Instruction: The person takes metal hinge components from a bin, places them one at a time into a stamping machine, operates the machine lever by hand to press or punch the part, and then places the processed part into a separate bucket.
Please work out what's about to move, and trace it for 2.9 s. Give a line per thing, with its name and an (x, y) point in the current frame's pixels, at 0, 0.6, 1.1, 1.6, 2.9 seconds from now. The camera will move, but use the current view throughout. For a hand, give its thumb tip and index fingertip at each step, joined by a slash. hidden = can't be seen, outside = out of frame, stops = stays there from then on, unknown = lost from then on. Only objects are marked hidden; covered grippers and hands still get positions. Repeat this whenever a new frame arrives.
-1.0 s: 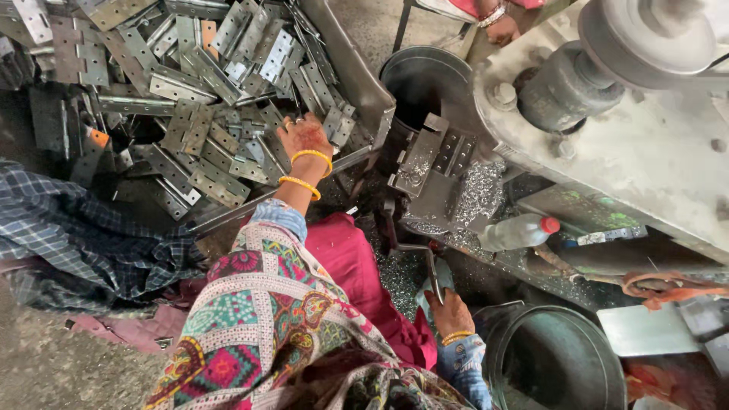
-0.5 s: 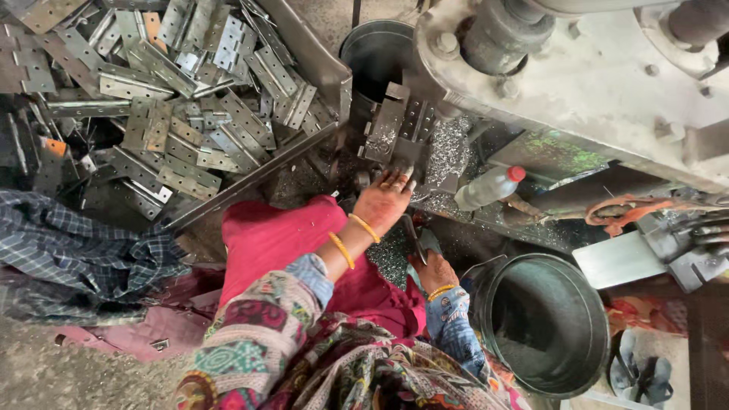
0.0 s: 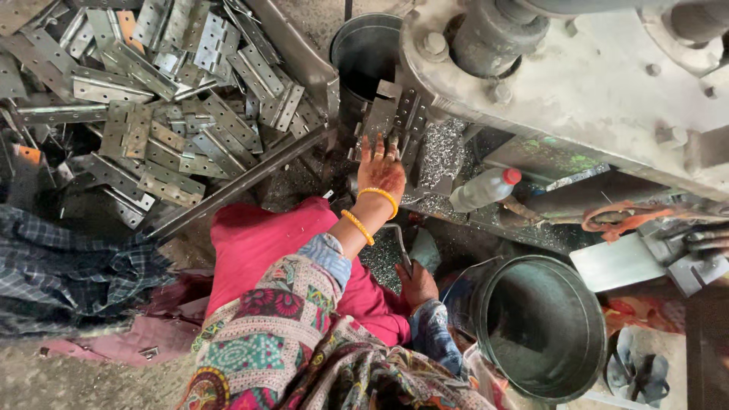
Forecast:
steel hinge with holes: (391, 148) (393, 140) (402, 125) (391, 163) (391, 146)
left hand: (395, 165)/(393, 152) (396, 161)/(397, 144) (405, 143)/(406, 124) (382, 195)/(388, 179) (391, 171)/(393, 147)
right hand: (399, 266)/(407, 269) (405, 263)/(415, 265) (404, 262)/(415, 265) (410, 262)/(429, 250) (402, 261)/(414, 266)

